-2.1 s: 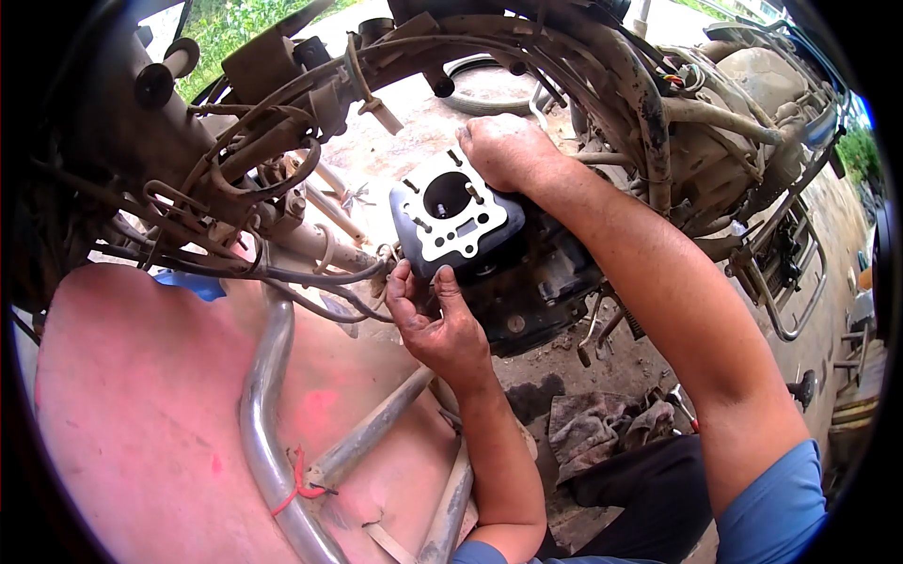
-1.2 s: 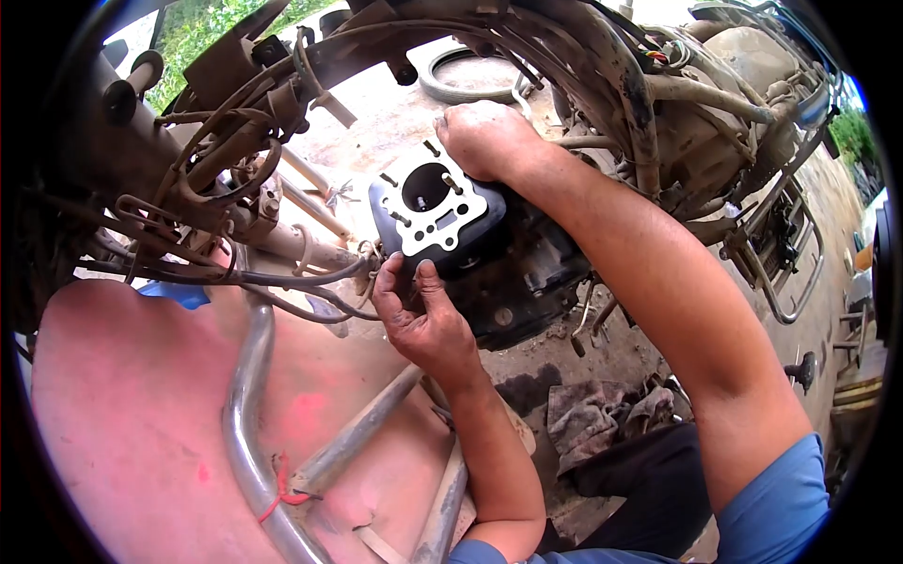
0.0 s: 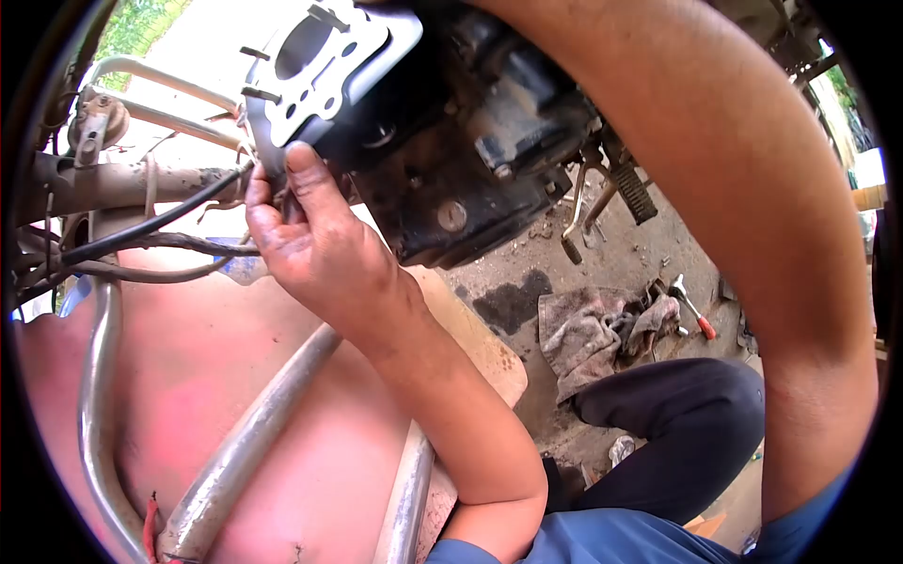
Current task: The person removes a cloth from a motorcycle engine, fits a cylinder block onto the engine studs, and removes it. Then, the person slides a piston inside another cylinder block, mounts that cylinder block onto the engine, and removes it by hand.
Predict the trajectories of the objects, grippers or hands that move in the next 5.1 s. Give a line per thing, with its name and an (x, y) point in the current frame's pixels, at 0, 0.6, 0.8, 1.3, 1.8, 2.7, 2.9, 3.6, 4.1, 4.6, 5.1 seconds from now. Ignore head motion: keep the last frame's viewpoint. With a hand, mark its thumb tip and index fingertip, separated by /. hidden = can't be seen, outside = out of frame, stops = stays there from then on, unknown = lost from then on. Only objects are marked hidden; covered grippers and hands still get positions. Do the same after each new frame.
left hand: (295, 146)/(284, 147) (291, 155)/(280, 144) (292, 153)/(281, 141) (296, 149)/(290, 142) (362, 142)/(319, 132) (366, 150)/(321, 128) (363, 150)/(319, 133) (354, 144)/(318, 132) (298, 141)/(281, 129) (274, 144)/(270, 125) (283, 137)/(302, 117)
right hand: (332, 17)/(332, 22) outside outside outside outside outside outside outside (721, 274)/(709, 189) (732, 380)/(730, 370) (644, 419)/(646, 415)

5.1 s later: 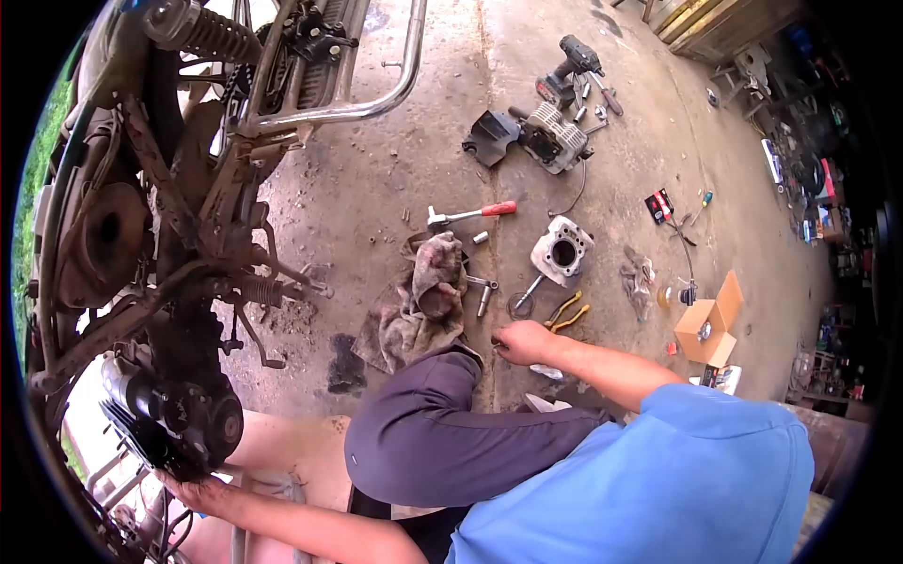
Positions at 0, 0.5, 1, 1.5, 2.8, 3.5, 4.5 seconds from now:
black cylinder block with silver face: (138, 434) (143, 443) (145, 447) (136, 435) (140, 439) (146, 445) (134, 453)
left hand: (156, 467)/(153, 448) (155, 476)/(155, 454) (159, 480)/(156, 460) (166, 459)/(161, 442) (163, 470)/(158, 457) (173, 479)/(161, 465) (154, 472)/(152, 469)
right hand: (498, 349)/(500, 341) (436, 281)/(417, 263) (404, 229)/(403, 220) (405, 219)/(404, 209) (410, 213)/(406, 208) (394, 216)/(394, 212) (153, 450)/(147, 452)

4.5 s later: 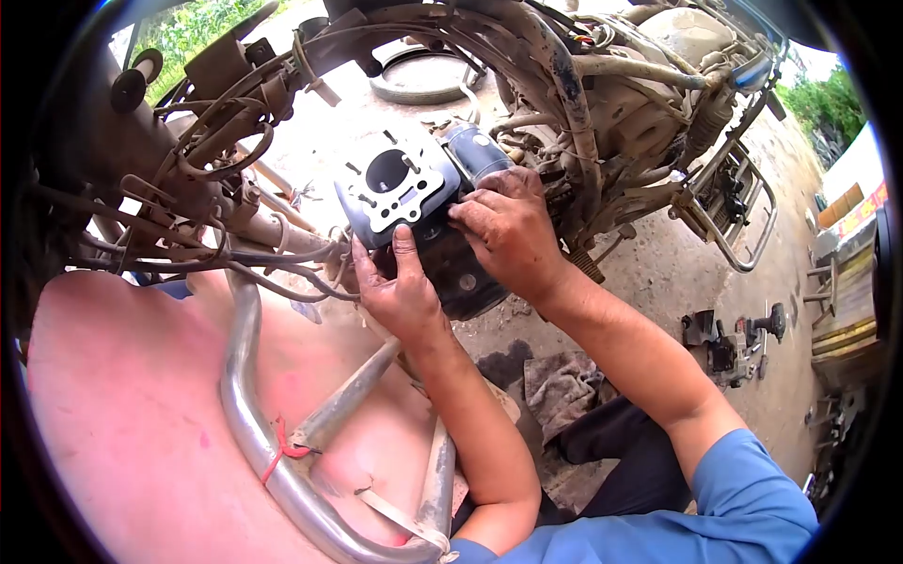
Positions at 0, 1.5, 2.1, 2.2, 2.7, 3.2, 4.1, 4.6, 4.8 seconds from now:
left hand: (398, 226)/(374, 219) (399, 226)/(373, 219) (399, 226)/(374, 218) (396, 226)/(376, 217) (397, 225)/(374, 217) (395, 227)/(373, 219) (388, 234)/(371, 225) (391, 253)/(399, 238) (385, 259)/(384, 241)
right hand: (464, 224)/(457, 214) (466, 225)/(462, 211) (462, 227)/(466, 215) (462, 229)/(465, 217) (463, 224)/(466, 218) (463, 223)/(470, 223) (536, 218)/(542, 191) (651, 322)/(650, 318) (639, 330)/(636, 326)

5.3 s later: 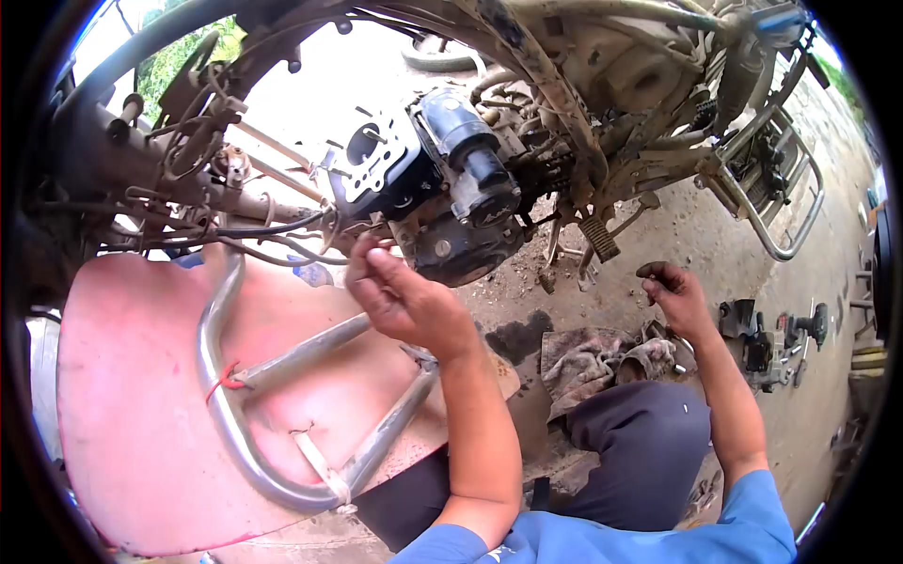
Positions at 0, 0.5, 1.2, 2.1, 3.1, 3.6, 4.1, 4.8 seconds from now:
small metal bolt: (650, 279) (489, 262) hidden hidden hidden hidden hidden hidden
left hand: (387, 247)/(384, 230) (494, 268)/(512, 237) (373, 212)/(369, 215) (384, 206)/(379, 208) (388, 211)/(381, 211) stops
right hand: (648, 282)/(645, 271) (497, 255)/(482, 173) (569, 176)/(567, 146) (602, 181)/(602, 142) (592, 188)/(595, 149) (575, 196)/(580, 153) (443, 199)/(438, 173) (426, 190)/(429, 181)

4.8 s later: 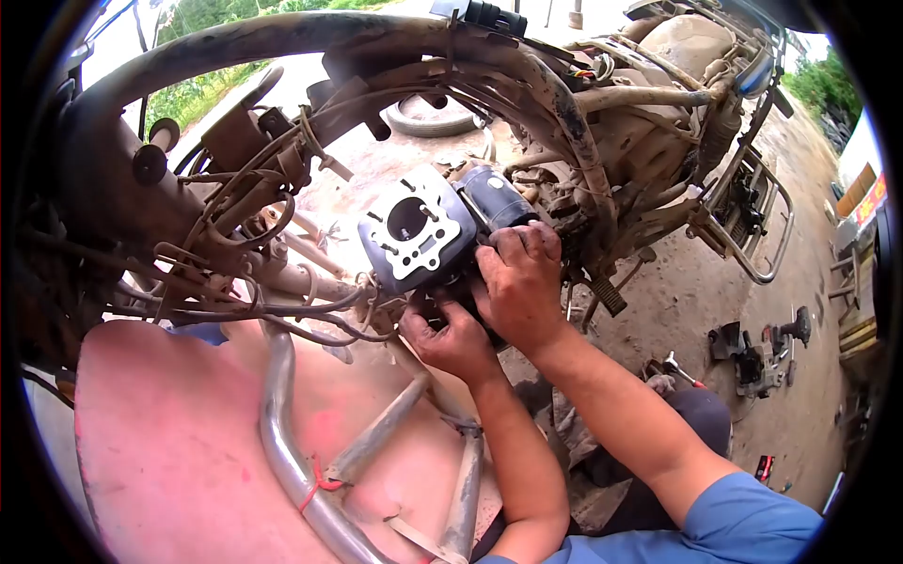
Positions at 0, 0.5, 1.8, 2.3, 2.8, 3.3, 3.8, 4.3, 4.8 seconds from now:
left hand: (440, 292)/(428, 292) (440, 290)/(428, 291) (437, 292)/(426, 291) (437, 292)/(429, 292) (428, 300)/(405, 295) (425, 294)/(386, 286) (411, 292)/(393, 280) stops
right hand: (481, 270)/(486, 261) (479, 271)/(489, 264) (480, 272)/(486, 263) (485, 270)/(486, 264) (484, 266)/(484, 251) (481, 239)/(470, 211) stops

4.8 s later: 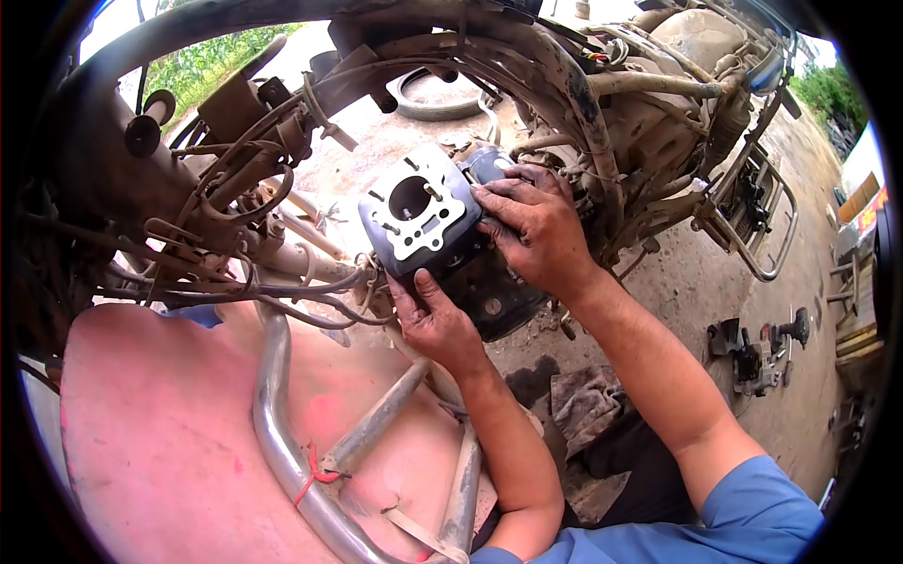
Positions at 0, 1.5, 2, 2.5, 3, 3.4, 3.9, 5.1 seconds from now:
left hand: (415, 269)/(395, 259) (399, 283)/(407, 268) (400, 285)/(399, 270) (413, 286)/(405, 273) (437, 274)/(431, 272) stops
right hand: (488, 224)/(478, 194) (487, 224)/(477, 193) (486, 224)/(477, 191) (488, 232)/(492, 213) (491, 250)/(498, 251) (484, 254)/(490, 248) (484, 257)/(486, 246) (492, 248)/(496, 247)

